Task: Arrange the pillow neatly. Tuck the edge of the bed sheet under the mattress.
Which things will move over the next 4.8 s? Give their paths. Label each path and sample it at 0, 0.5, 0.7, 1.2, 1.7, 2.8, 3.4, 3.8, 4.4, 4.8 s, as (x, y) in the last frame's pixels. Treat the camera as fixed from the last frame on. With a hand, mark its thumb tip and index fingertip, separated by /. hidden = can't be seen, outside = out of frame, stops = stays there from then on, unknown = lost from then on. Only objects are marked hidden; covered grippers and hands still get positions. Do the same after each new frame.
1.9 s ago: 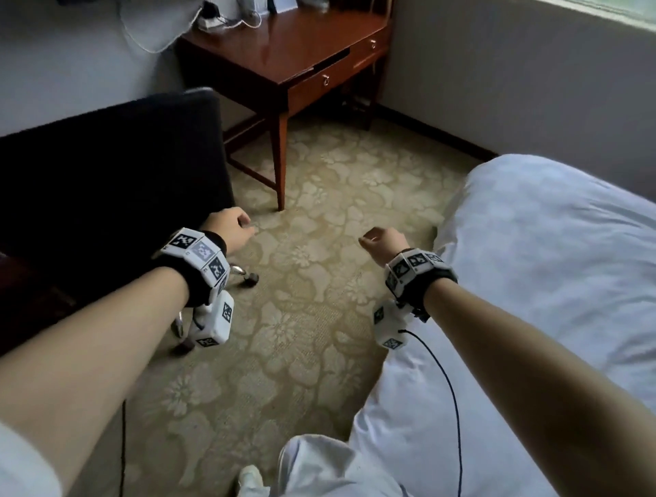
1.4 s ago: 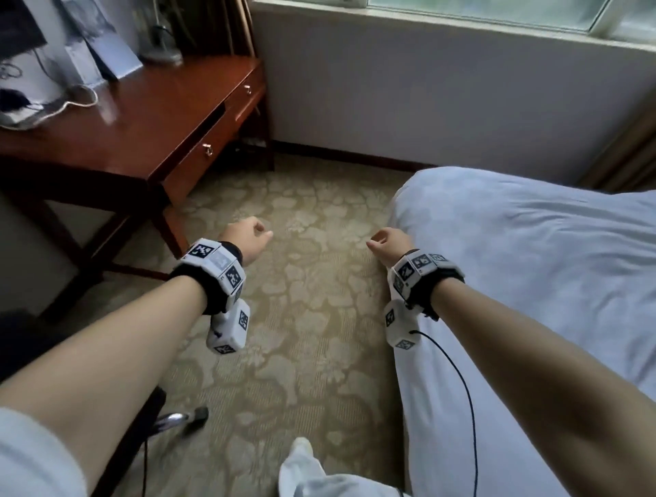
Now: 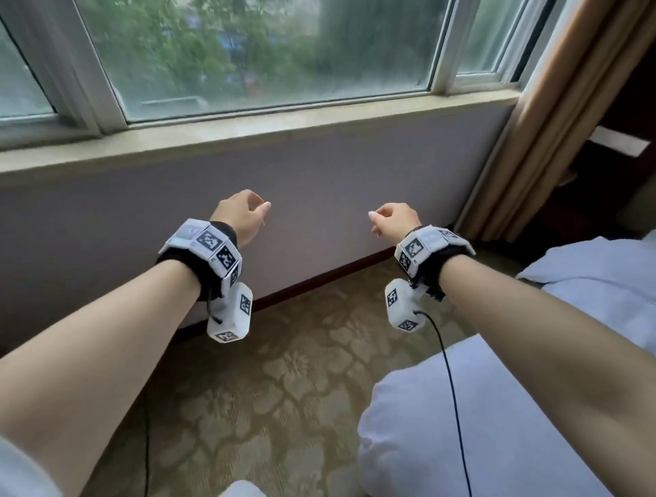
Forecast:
white duvet: (533, 420) (533, 420) (533, 420) (533, 420) (533, 420) outside (620, 415) (628, 402) outside outside
left hand: (269, 199)/(266, 205) (407, 98)/(404, 104) (470, 117)/(467, 121) (568, 151)/(567, 153) (630, 187)/(629, 189) outside (637, 251)/(644, 252) (649, 235)/(652, 242) outside outside
right hand: (369, 211)/(368, 219) (456, 115)/(451, 122) (526, 132)/(519, 142) (643, 188)/(628, 192) outside (642, 246)/(625, 252) (589, 252)/(582, 262) (599, 244)/(589, 251) (614, 234)/(608, 243) (622, 231)/(613, 240)

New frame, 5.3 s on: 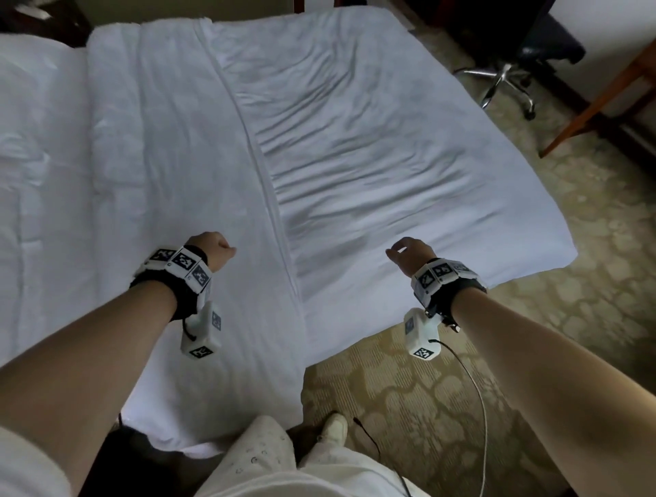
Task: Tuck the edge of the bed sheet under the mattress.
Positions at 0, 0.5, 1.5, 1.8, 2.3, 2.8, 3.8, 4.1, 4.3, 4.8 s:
white duvet: (297, 159) (297, 159) (291, 150) (283, 151) (289, 158) (294, 154) (301, 183) (316, 175) (323, 168) (357, 170)
left hand: (236, 248)/(226, 251) (243, 161)/(238, 164) (264, 163)/(242, 152) (263, 167)/(242, 154) (255, 136)/(241, 124) (281, 175)/(269, 162) (298, 213)/(282, 198) (302, 218)/(286, 198) (302, 186)/(287, 170) (330, 191)/(317, 175)
right hand: (388, 249)/(392, 251) (373, 175)/(382, 175) (294, 138)/(301, 126) (267, 152)/(268, 140) (323, 138)/(333, 125) (352, 158)/(371, 151) (306, 203)/(312, 187) (388, 198)/(410, 190) (352, 182)/(367, 169) (443, 194)/(464, 192)

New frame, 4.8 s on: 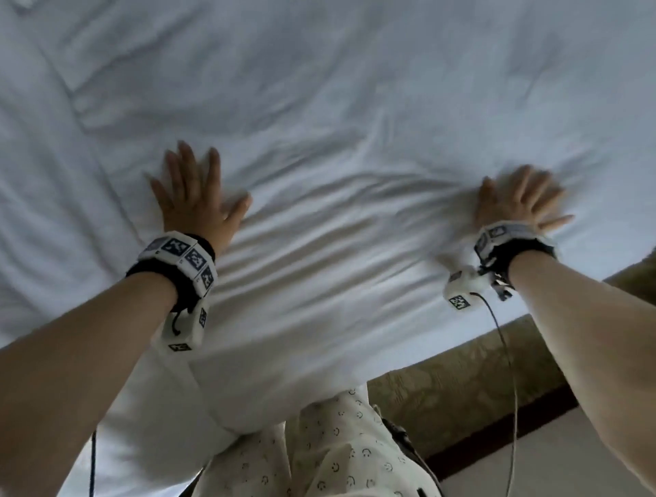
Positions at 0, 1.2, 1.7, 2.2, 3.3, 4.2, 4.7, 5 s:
white duvet: (308, 133) (322, 220) (305, 272) (307, 267) (363, 211) (313, 107) (260, 88) (191, 33)
left hand: (249, 196)/(214, 149) (270, 284)/(246, 240) (275, 368)/(242, 330) (320, 390)/(303, 344) (370, 282)/(348, 239) (430, 213)/(405, 174) (408, 199)/(366, 164) (305, 129)/(240, 81)
right hand: (486, 184)/(529, 173) (339, 269)/(382, 237) (424, 329)/(475, 315) (437, 331)/(477, 323) (443, 250)/(477, 216) (437, 207)/(428, 162) (655, 145)/outside outside

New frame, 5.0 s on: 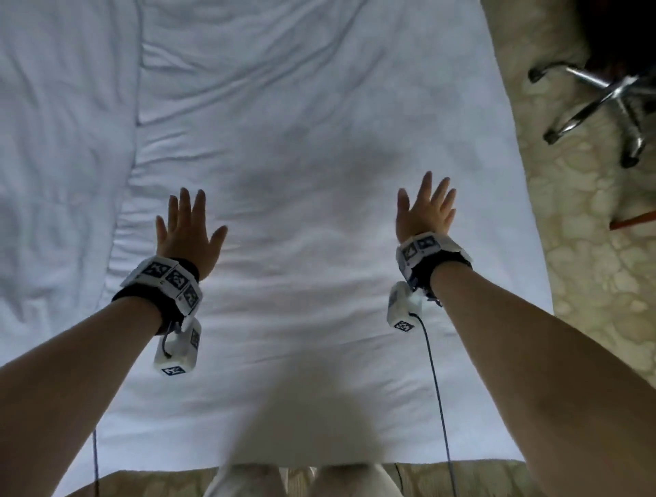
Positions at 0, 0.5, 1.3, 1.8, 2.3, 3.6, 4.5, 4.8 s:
white duvet: (246, 154) (246, 154) (241, 172) (251, 197) (257, 204) (251, 243) (229, 78) (229, 78)
left hand: (222, 223)/(197, 188) (147, 158)/(125, 132) (179, 151)/(163, 127) (147, 201)/(120, 184) (205, 238)/(196, 213) (217, 345)/(203, 311) (155, 436)/(142, 404) (231, 346)/(218, 317)
right hand: (401, 189)/(429, 172) (216, 148)/(234, 122) (303, 123)/(329, 108) (368, 180)/(393, 183) (305, 208)/(317, 185) (318, 320)/(341, 297) (466, 427)/(510, 433) (469, 364)/(513, 348)

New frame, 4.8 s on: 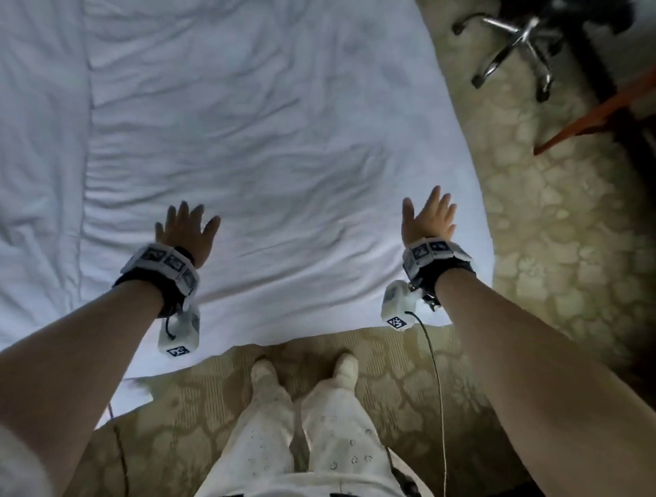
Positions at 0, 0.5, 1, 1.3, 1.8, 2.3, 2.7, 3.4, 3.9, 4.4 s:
left hand: (217, 217)/(201, 204) (420, 128)/(389, 110) (596, 70)/(563, 59) outside outside outside outside outside outside outside
right hand: (406, 199)/(438, 187) (572, 132)/(592, 109) outside outside outside outside outside outside outside outside

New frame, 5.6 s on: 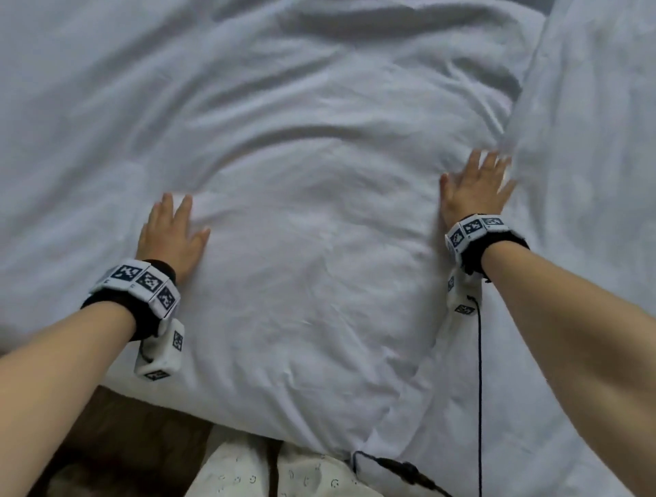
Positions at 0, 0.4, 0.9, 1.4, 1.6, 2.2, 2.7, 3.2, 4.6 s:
white duvet: (328, 154) (326, 148) (319, 162) (314, 156) (326, 150) (390, 147) (378, 135) (374, 134) (380, 135)
left hand: (204, 227)/(184, 196) (191, 185)/(172, 157) (132, 183)/(114, 161) (129, 186)/(111, 164) (119, 163)/(102, 143) (327, 154)/(335, 123) (332, 102)/(333, 68) (232, 14)/outside unknown
right hand: (440, 176)/(475, 150) (288, 204)/(298, 165) (166, 323)/(166, 280) (212, 221)/(220, 183) (163, 305)/(152, 277) (479, 175)/(510, 150) (414, 136)/(446, 109) (435, 130)/(468, 114) (431, 128)/(462, 122)

